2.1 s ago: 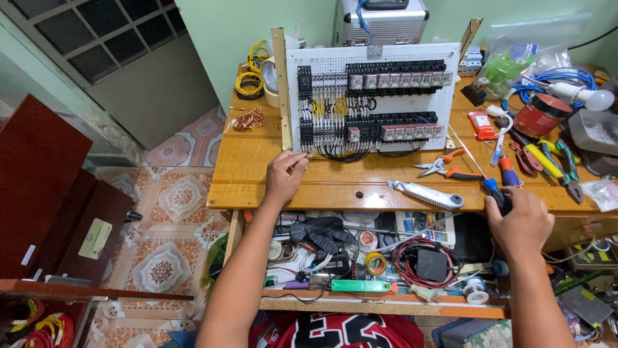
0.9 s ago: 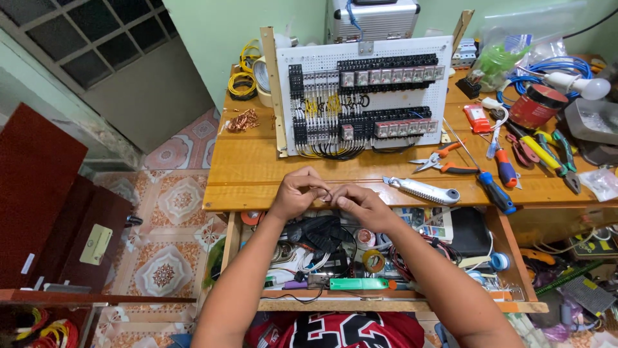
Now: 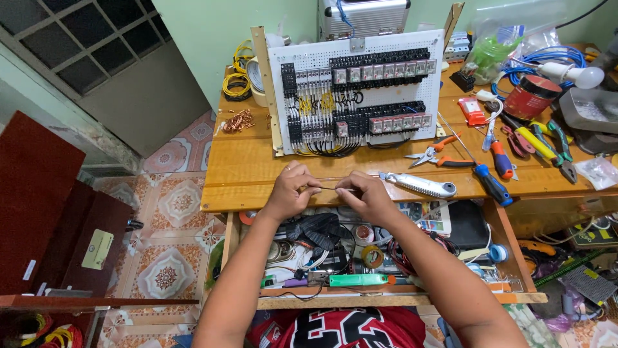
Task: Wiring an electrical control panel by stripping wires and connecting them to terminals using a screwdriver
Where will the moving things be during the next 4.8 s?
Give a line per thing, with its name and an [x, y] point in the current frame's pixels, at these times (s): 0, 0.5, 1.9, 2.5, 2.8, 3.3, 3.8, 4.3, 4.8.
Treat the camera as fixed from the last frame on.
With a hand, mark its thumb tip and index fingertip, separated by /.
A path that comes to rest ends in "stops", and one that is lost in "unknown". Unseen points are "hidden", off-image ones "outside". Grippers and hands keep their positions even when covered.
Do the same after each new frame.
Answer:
short black wire: [328, 189] [329, 183] [336, 177] [335, 181] [335, 178] stops
left hand: [323, 187]/[321, 187] [335, 187]/[327, 171] [333, 183]/[328, 184] [331, 179]/[324, 180] [331, 182]/[324, 183] [331, 185]/[326, 183] [329, 186]/[323, 184] [322, 181]/[318, 180] [322, 178]/[317, 174]
right hand: [339, 193]/[337, 189] [340, 187]/[340, 184] [342, 178]/[348, 178] [336, 186]/[340, 185] [339, 181]/[346, 178] stops

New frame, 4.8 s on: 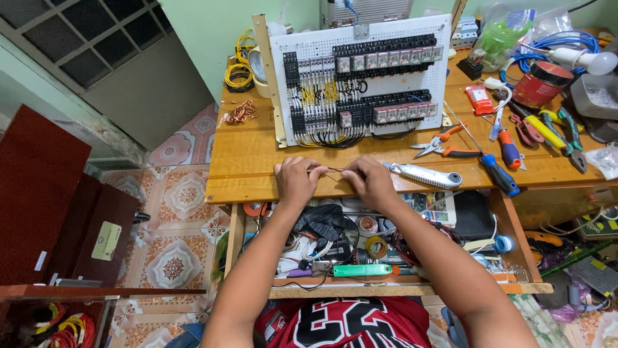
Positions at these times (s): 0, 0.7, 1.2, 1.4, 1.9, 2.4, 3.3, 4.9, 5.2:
short black wire: [334, 169] [328, 172] [333, 173] [333, 172] [333, 178] [332, 179] [248, 166] hidden hidden
left hand: [325, 169]/[319, 166] [319, 164]/[316, 164] [321, 176]/[320, 175] [322, 176]/[320, 174] [323, 179]/[322, 177] [325, 183]/[323, 182] [242, 174]/[238, 169] outside outside
right hand: [342, 172]/[346, 171] [333, 181]/[338, 179] [347, 171]/[351, 169] [346, 173]/[349, 171] [343, 178]/[347, 175] stops

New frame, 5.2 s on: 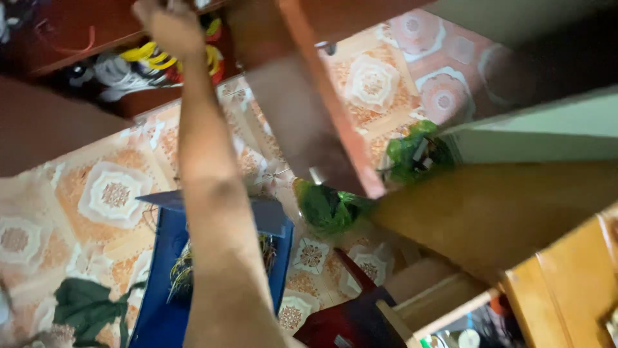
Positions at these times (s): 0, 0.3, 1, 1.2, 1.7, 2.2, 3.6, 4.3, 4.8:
left hand: [170, 1]/[157, 2] [117, 99]/[104, 84] outside outside outside outside outside outside outside

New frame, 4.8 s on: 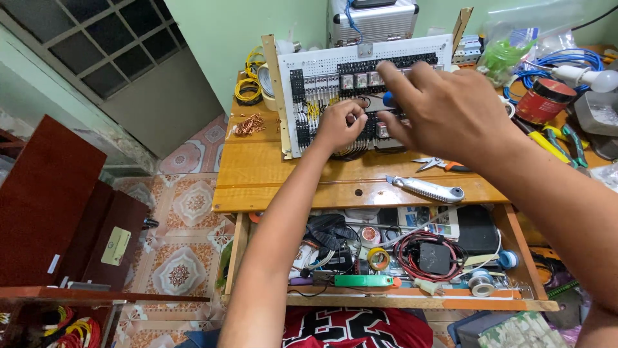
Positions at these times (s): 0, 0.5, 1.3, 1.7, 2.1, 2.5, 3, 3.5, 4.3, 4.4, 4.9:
blue and black long screwdriver: [388, 99] [388, 101] hidden hidden [442, 121] [426, 122] [419, 141] [404, 137] [381, 131] [378, 132] [364, 136]
left hand: [365, 116]/[360, 120] [368, 108]/[364, 103] [354, 113]/[352, 117] [357, 112]/[359, 108] [350, 112]/[363, 100] [349, 115]/[364, 102] [350, 113]/[366, 100] [349, 114]/[367, 95] [325, 150]/[327, 143] [320, 151]/[321, 145] [321, 153]/[323, 153]
right hand: [383, 113]/[386, 70] [378, 115]/[390, 74] [401, 97]/[381, 79] [409, 103]/[417, 107] [425, 123]/[432, 131] [414, 130]/[416, 131] [391, 154]/[381, 146] [399, 148]/[396, 148] [392, 141]/[397, 124] [391, 141]/[383, 120] [377, 141]/[389, 117]

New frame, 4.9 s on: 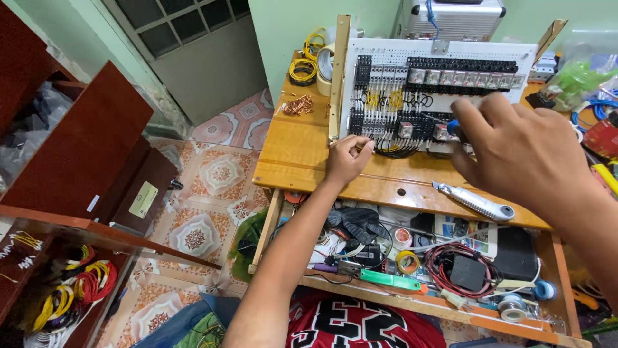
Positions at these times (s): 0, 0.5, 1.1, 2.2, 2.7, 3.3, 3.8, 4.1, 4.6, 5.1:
blue and black long screwdriver: [452, 126] [460, 127] [611, 206] [554, 184] stops
short black wire: hidden hidden [369, 141] [364, 175] [359, 172] [364, 180] stops
left hand: [371, 143]/[371, 144] [372, 143]/[373, 145] [364, 139]/[367, 135] [366, 176]/[366, 175] [347, 172]/[346, 173] [356, 179]/[353, 178] [357, 171]/[353, 172] [360, 179]/[355, 180] stops
right hand: [448, 137]/[468, 114] [464, 131]/[485, 128] [617, 218]/outside [371, 175]/[364, 168] [373, 178]/[377, 178] [375, 183]/[379, 184] [368, 184]/[372, 181] [376, 177]/[380, 175] stops

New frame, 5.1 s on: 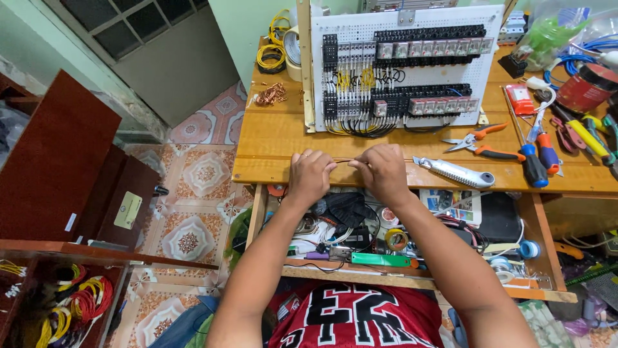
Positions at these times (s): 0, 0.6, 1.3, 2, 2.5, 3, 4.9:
short black wire: [343, 161] [346, 171] [348, 174] [171, 264] outside [17, 306] hidden
left hand: [337, 166]/[331, 168] [345, 169]/[333, 172] [347, 177]/[343, 177] [301, 209]/[297, 209] [6, 344]/[8, 344] [49, 309]/[42, 303] [49, 302]/[32, 297]
right hand: [351, 161]/[359, 161] [349, 171]/[357, 171] [355, 172]/[360, 170] [346, 199]/[345, 184] unknown

